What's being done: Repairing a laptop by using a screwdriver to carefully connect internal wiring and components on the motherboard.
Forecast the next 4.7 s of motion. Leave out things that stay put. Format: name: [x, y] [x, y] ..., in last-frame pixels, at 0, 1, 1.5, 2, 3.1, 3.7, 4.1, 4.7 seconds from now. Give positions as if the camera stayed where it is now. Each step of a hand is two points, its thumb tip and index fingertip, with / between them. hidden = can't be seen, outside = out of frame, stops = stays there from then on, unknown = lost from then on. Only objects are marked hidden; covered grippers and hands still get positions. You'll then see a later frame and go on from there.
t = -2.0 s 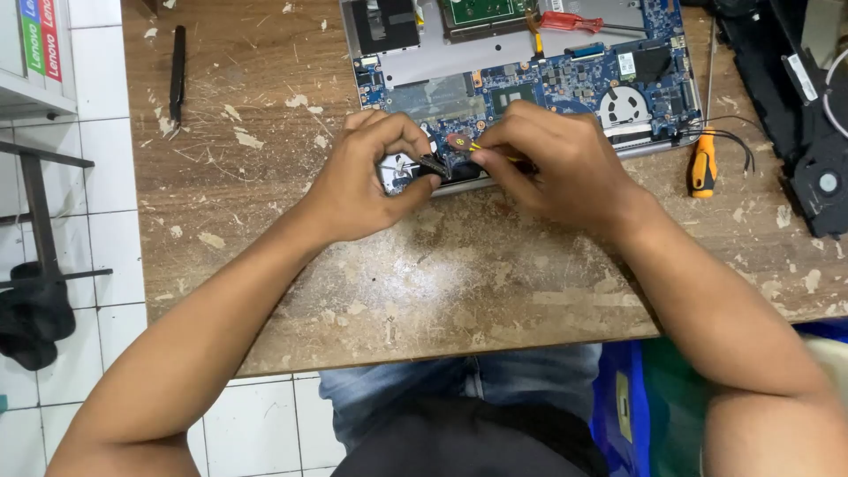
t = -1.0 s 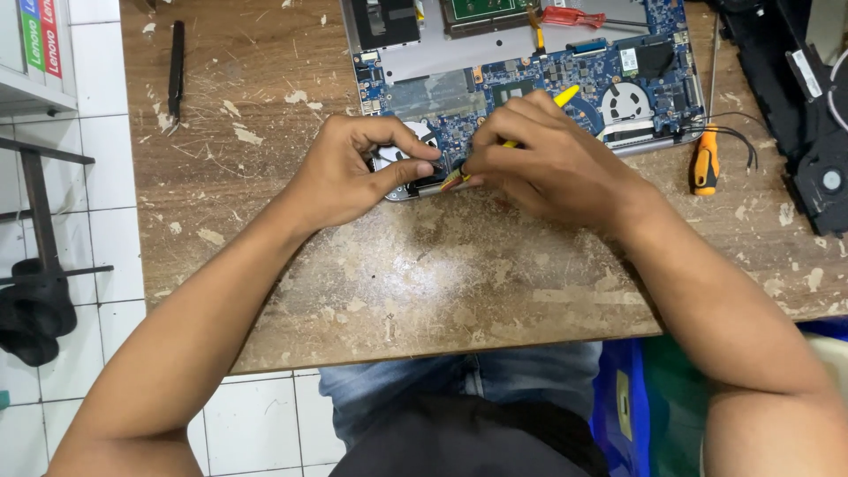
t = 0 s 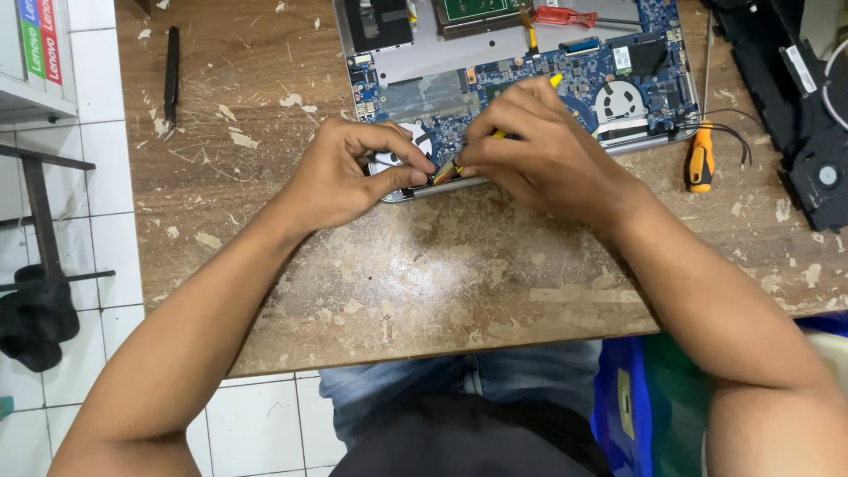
small yellow-handled brush: [497, 135] [494, 136] [477, 155] [475, 160] [472, 159] [454, 179] [456, 179] [466, 156]
left hand: [424, 177]/[429, 169] [425, 182]/[431, 174] [428, 180]/[431, 171] [428, 180]/[431, 170] [430, 186]/[448, 124] [431, 195]/[446, 120] [433, 195]/[448, 122] [438, 200]/[448, 122]
right hand: [465, 168]/[463, 162] [463, 165]/[463, 162] [445, 191]/[443, 186] [442, 201]/[442, 190] [467, 160]/[467, 164] [445, 177]/[442, 188] [443, 177]/[440, 186] [456, 154]/[452, 161]

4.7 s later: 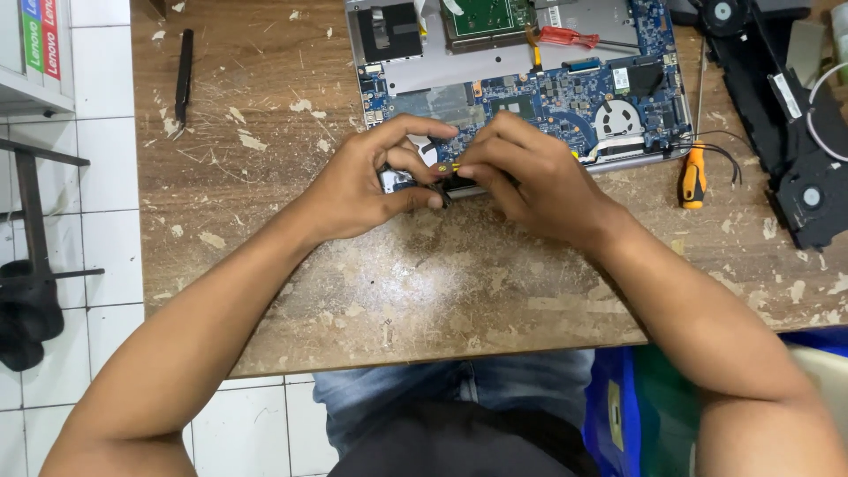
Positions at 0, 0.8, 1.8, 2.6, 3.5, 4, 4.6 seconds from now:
small yellow-handled brush: [472, 166] [472, 168] [481, 188] [478, 177] [478, 179] [499, 169] [491, 174]
left hand: [443, 208]/[456, 133] [444, 205]/[455, 130] [429, 182]/[446, 124] [431, 186]/[444, 137] [434, 191]/[447, 140] [436, 197]/[444, 141] [437, 204]/[443, 142]
right hand: [462, 164]/[458, 171] [464, 165]/[458, 171] [461, 192]/[459, 201] [451, 191]/[455, 196] [455, 191]/[462, 196] [471, 182]/[483, 172] [462, 182]/[465, 172]

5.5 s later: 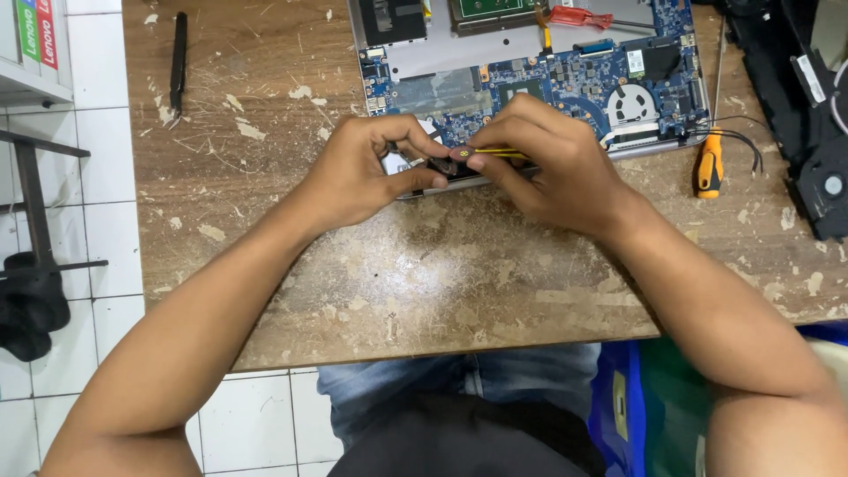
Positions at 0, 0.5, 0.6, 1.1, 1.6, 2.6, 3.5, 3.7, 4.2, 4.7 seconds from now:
small yellow-handled brush: [501, 154] [499, 161] [502, 158] [498, 164] [490, 174] [492, 150] [485, 175] [486, 165] [486, 172] [483, 175]
left hand: [445, 185]/[445, 160] [449, 184]/[446, 160] [447, 185]/[442, 164] [452, 186]/[448, 142] [450, 190]/[451, 115] [441, 183]/[440, 109] [434, 189]/[437, 106] [441, 191]/[440, 105] [439, 189]/[435, 104] [440, 190]/[441, 108]
right hand: [467, 161]/[470, 147] [459, 173]/[450, 151] [458, 181]/[457, 149] [456, 171]/[451, 166] [462, 174]/[452, 174] [490, 149]/[456, 129] [462, 178]/[475, 183] [456, 167]/[460, 166] [474, 175]/[475, 177] [463, 177]/[467, 177]

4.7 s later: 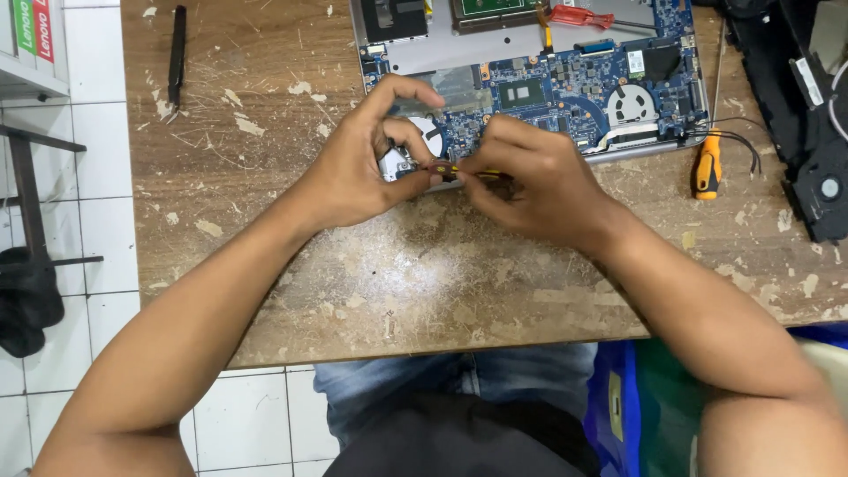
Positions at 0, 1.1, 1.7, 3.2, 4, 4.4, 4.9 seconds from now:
small yellow-handled brush: [482, 174] [501, 164] [496, 170] [493, 162] [484, 170] [489, 172] [495, 164]
left hand: [438, 189]/[441, 106] [439, 178]/[436, 113] [446, 184]/[442, 122] [438, 172]/[444, 153] [446, 187]/[441, 117] stops
right hand: [462, 175]/[466, 176] [483, 163]/[483, 169] [476, 173]/[478, 174] [471, 161]/[472, 160] [461, 170]/[465, 168] [464, 169]/[470, 170] [473, 163]/[476, 162]

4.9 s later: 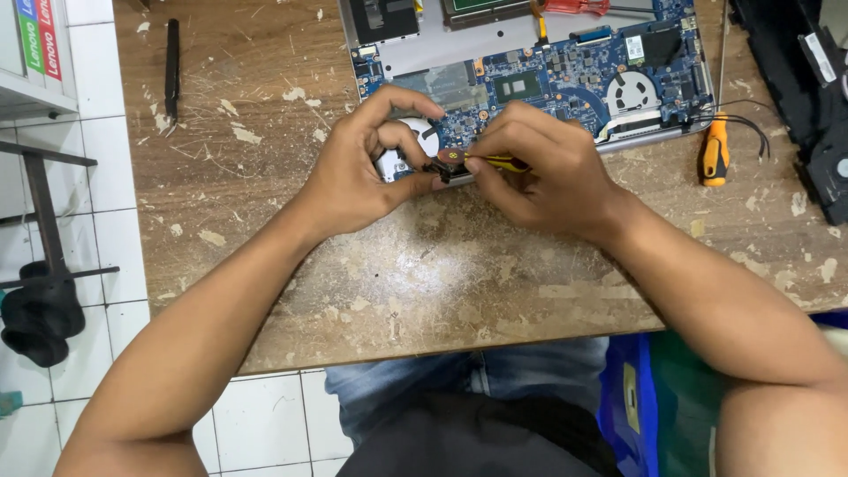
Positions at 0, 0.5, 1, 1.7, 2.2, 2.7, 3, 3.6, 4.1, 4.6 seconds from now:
small yellow-handled brush: [492, 160] [482, 163] [482, 170] [486, 164] [482, 169] [489, 167] [480, 170] [466, 157] [489, 160] [487, 152]
right hand: [469, 161]/[473, 160] [458, 165]/[462, 161] [456, 172]/[460, 167] [461, 167]/[468, 163] [455, 173]/[458, 171] [466, 168]/[472, 169] [453, 173]/[455, 168] [456, 166]/[458, 156] [469, 157]/[472, 158] [467, 151]/[469, 151]

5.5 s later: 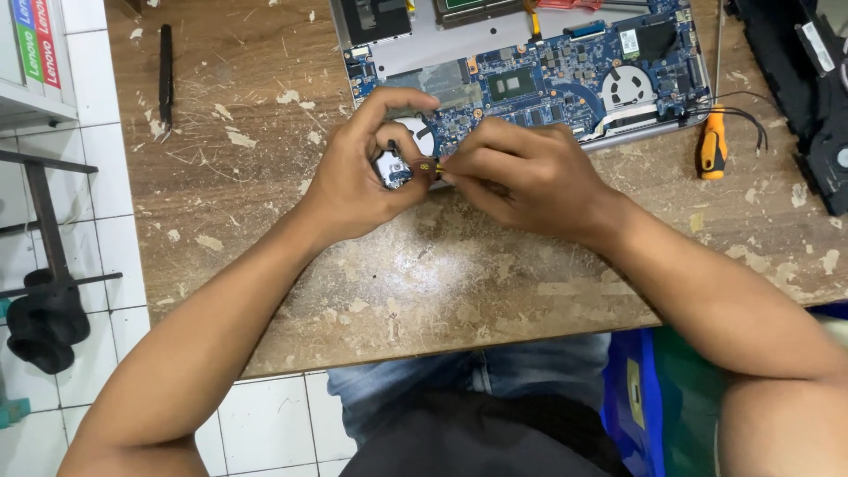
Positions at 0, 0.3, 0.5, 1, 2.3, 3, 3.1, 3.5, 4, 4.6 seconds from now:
small yellow-handled brush: [445, 168] [460, 148] [447, 158] [449, 153] [449, 157] [455, 156] [455, 161] [462, 145] [460, 150] [457, 156]
left hand: [428, 183]/[432, 104] [436, 180]/[431, 104] [434, 180]/[431, 103] [440, 178]/[432, 101] [441, 183]/[431, 103] [441, 178]/[429, 101] [441, 180]/[429, 100] [444, 177]/[437, 120] stops
right hand: [449, 173]/[453, 169] [455, 153]/[458, 151] [453, 163]/[449, 160] [454, 159]/[448, 152] [458, 162]/[448, 161] [462, 161]/[457, 163] [461, 163]/[456, 164] [469, 148]/[466, 149] [468, 154]/[462, 156] [462, 161]/[457, 163]

